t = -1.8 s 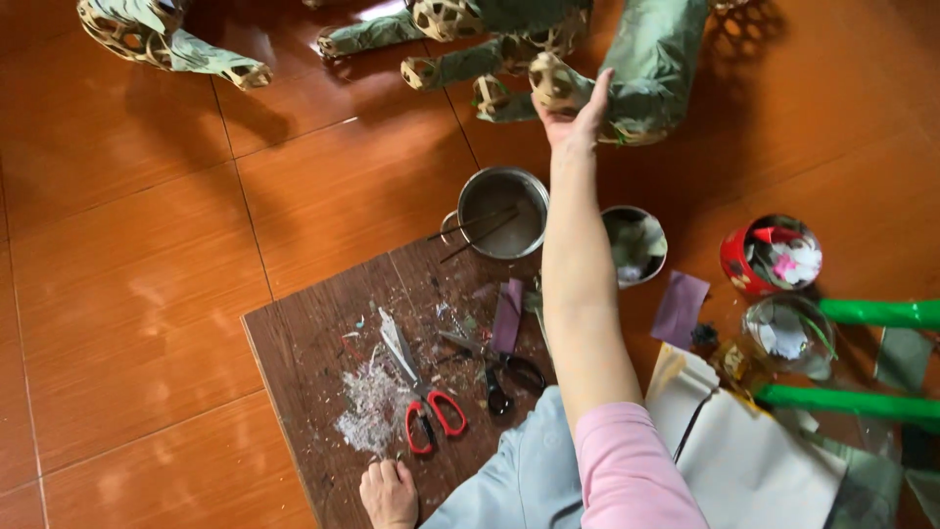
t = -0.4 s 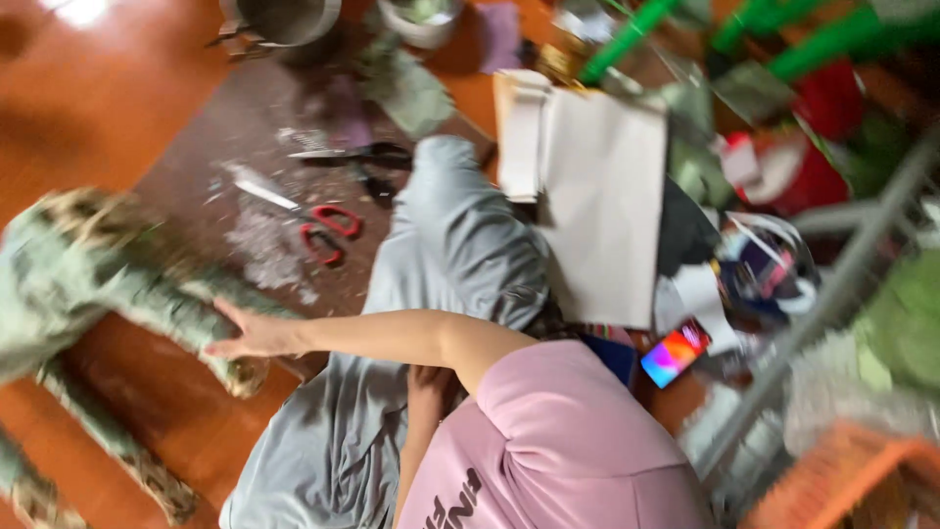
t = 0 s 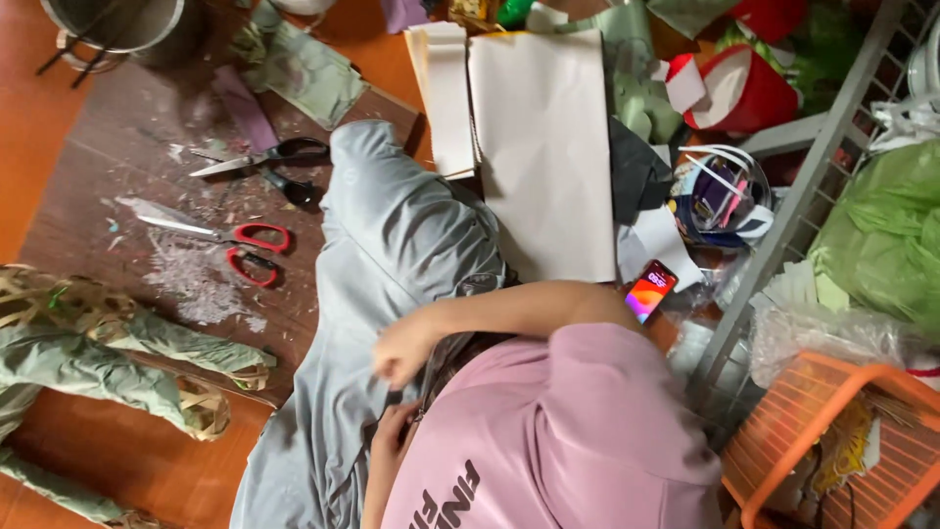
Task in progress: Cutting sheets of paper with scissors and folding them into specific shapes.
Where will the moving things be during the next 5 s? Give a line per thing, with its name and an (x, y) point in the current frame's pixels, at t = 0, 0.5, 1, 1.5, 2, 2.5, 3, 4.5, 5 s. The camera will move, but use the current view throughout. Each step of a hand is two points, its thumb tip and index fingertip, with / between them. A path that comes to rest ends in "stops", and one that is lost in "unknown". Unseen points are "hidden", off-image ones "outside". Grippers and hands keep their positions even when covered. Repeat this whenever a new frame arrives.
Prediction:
small black paper scrap: (634, 169) (634, 169) (634, 169) (595, 138) (589, 90) outside (199, 427) (212, 327) (474, 127)
left hand: (420, 423)/(421, 403) (390, 450)/(392, 446) (418, 428)/(419, 416) (430, 502)/(421, 494) (370, 504)/(373, 500) (286, 414)/(282, 387) (300, 426)/(307, 423) outside (291, 372)/(285, 349)
right hand: (398, 390)/(393, 380) (508, 312)/(509, 305) (536, 320)/(535, 315) (592, 170)/(617, 148) (588, 73)/(598, 70) (274, 372)/(242, 355) (292, 292)/(278, 282) (337, 195)/(330, 179) (546, 102)/(534, 95)

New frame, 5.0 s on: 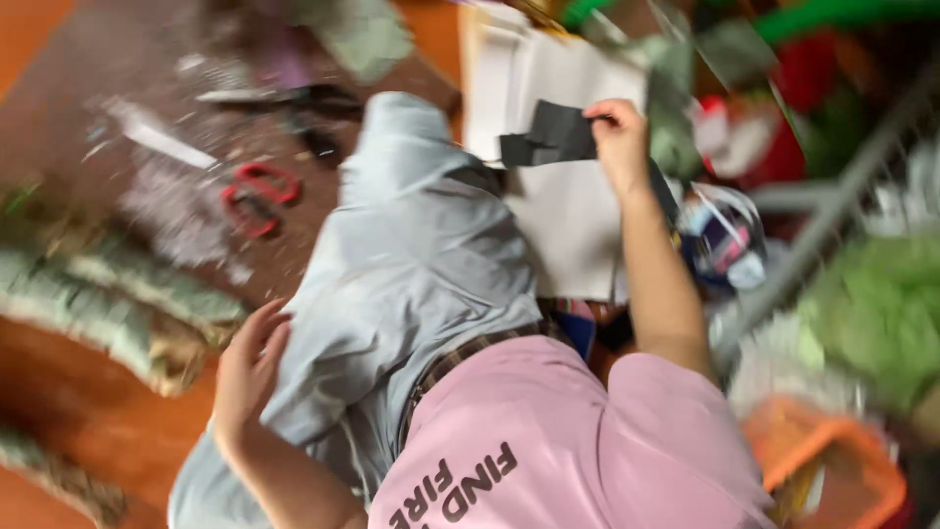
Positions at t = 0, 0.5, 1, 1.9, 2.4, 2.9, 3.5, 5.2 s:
small black paper scrap: (555, 132) (655, 195) (704, 159) (704, 159) hidden hidden hidden hidden
folded white and yellow paper sheets: (573, 198) (573, 198) (569, 168) (533, 180) (588, 206) (602, 272) (598, 231) hidden
left hand: (286, 330)/(283, 305) (286, 323)/(286, 301) (284, 316)/(284, 296) (287, 313)/(286, 294) (279, 313)/(279, 294) (275, 312)/(274, 293) (263, 324)/(261, 303) outside
right hand: (597, 125)/(588, 116) (619, 183)/(631, 183) (615, 188)/(613, 178) (551, 205)/(556, 198) (641, 193)/(629, 173) (649, 278)/(659, 266) (682, 183)/(704, 187) unknown

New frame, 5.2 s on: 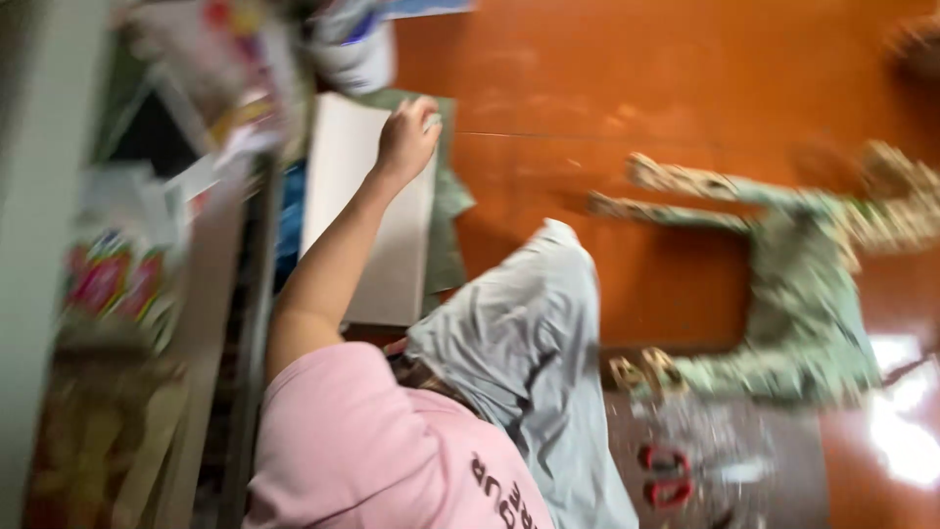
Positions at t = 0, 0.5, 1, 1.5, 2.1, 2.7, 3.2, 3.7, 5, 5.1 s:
bamboo horse frame covered in green paper: (801, 294) (801, 294) (801, 294) (801, 294) (852, 301) outside stops
large black paper sheet: (151, 132) (141, 68) (113, 91) (472, 43) (592, 267) (654, 344) (775, 388) (746, 380) (826, 410) (828, 411)
left hand: (437, 123)/(433, 111) (202, 101)/(188, 97) (178, 96)/(175, 102) (401, 138)/(398, 144) (502, 251)/(506, 241) (613, 295)/(627, 291) (604, 306)/(617, 302) (671, 282)/(688, 254) (703, 370)/(702, 374) (702, 377)/(703, 381)

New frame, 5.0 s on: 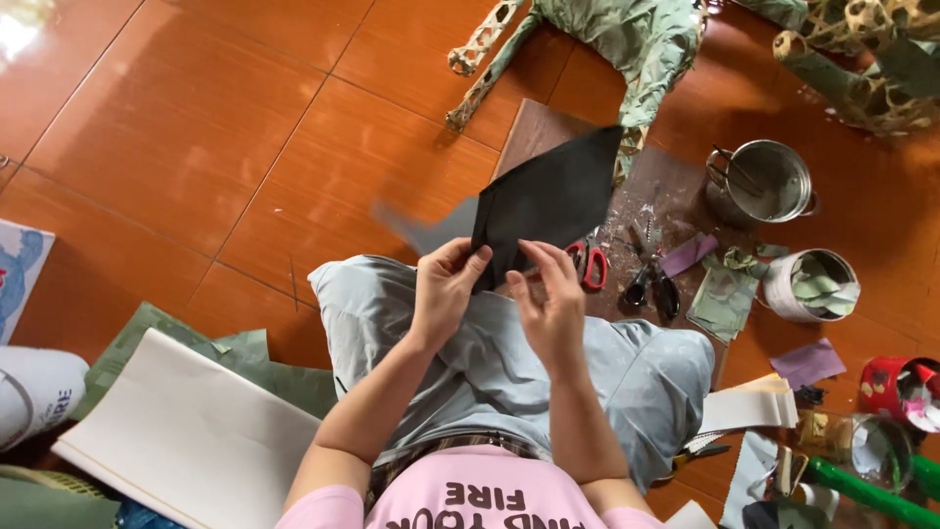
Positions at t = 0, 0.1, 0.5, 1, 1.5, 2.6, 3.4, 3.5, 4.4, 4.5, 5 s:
large black paper sheet: (543, 198) (542, 199) (539, 206) (538, 206) (533, 207) (593, 168) (555, 172) (544, 161) (520, 208) (516, 219) (503, 227)
left hand: (486, 251)/(492, 250) (493, 255)/(498, 253) (494, 255)/(501, 248) (494, 256)/(501, 248) (492, 255)/(499, 247) (538, 221)/(546, 209) (526, 219)/(531, 208) (522, 220)/(526, 208) (427, 252)/(420, 240) (404, 262)/(395, 249) (374, 300)/(380, 268)
right hand: (513, 271)/(523, 243) (505, 273)/(525, 240) (503, 272)/(530, 240) (501, 272)/(531, 245) (498, 271)/(527, 246) (584, 245)/(595, 238) (530, 243)/(564, 212) (527, 243)/(560, 214) (619, 182)/(620, 183) (633, 156)/(631, 158) (511, 171)/(516, 130)

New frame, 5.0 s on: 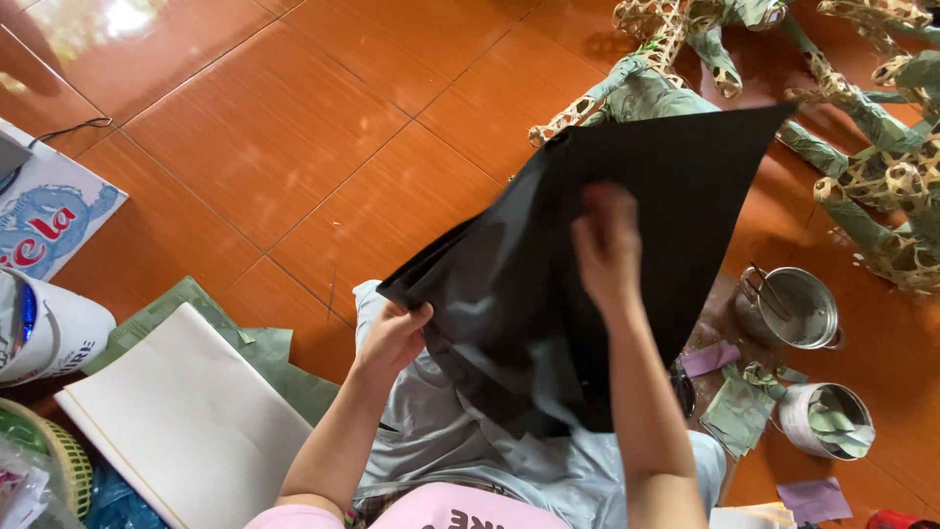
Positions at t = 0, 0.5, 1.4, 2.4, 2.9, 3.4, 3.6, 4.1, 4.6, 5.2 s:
large black paper sheet: (566, 272) (534, 274) (492, 276) (449, 285) (524, 265) (519, 262) (534, 314) (617, 322) (664, 367) (721, 379)
left hand: (426, 309)/(437, 281) (415, 332)/(430, 298) (388, 320)/(403, 290) (357, 342)/(372, 302) (354, 332)/(362, 294) (292, 283)/(324, 245) (366, 239)/(381, 215) (472, 295)/(486, 265) (538, 268)/(543, 195) (555, 294)/(569, 224)
right hand: (585, 223)/(601, 189) (525, 262)/(518, 246) (494, 322)/(482, 324) (462, 294)/(452, 295) (547, 300)/(544, 283) (581, 303)/(559, 286) (581, 320)/(554, 302) (718, 337)/(701, 327) (778, 420)/(775, 415) (769, 410)/(758, 397)

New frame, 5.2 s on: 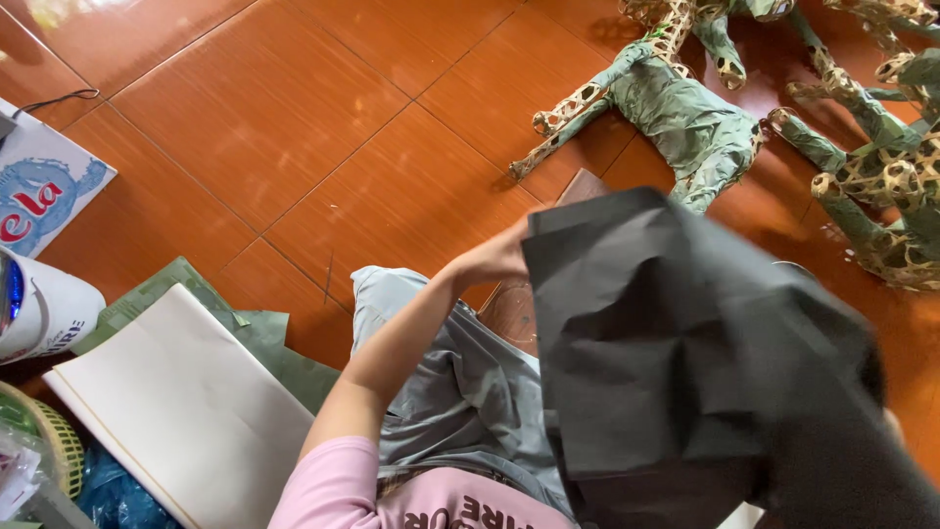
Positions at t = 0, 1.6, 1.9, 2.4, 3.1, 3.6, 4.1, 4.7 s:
large black paper sheet: (698, 367) (897, 303) (629, 215) (574, 325) (599, 351) (531, 299) (749, 277) (602, 251)
large black paper sheet: hidden (588, 216) (681, 204) stops
left hand: (541, 281)/(559, 213) (458, 189)/(442, 164) (544, 234)/(550, 205) (512, 197)/(522, 153) (576, 289)/(626, 242) (531, 252)/(556, 245) (598, 288)/(626, 267) (534, 232)/(572, 208)
right hand: (742, 396)/(732, 383) (900, 319)/(921, 282) (739, 266)/(750, 229) (642, 315)/(624, 273) (609, 300)/(601, 270) (674, 327)/(674, 303) (792, 279)/(783, 267) (577, 396)/(581, 376)

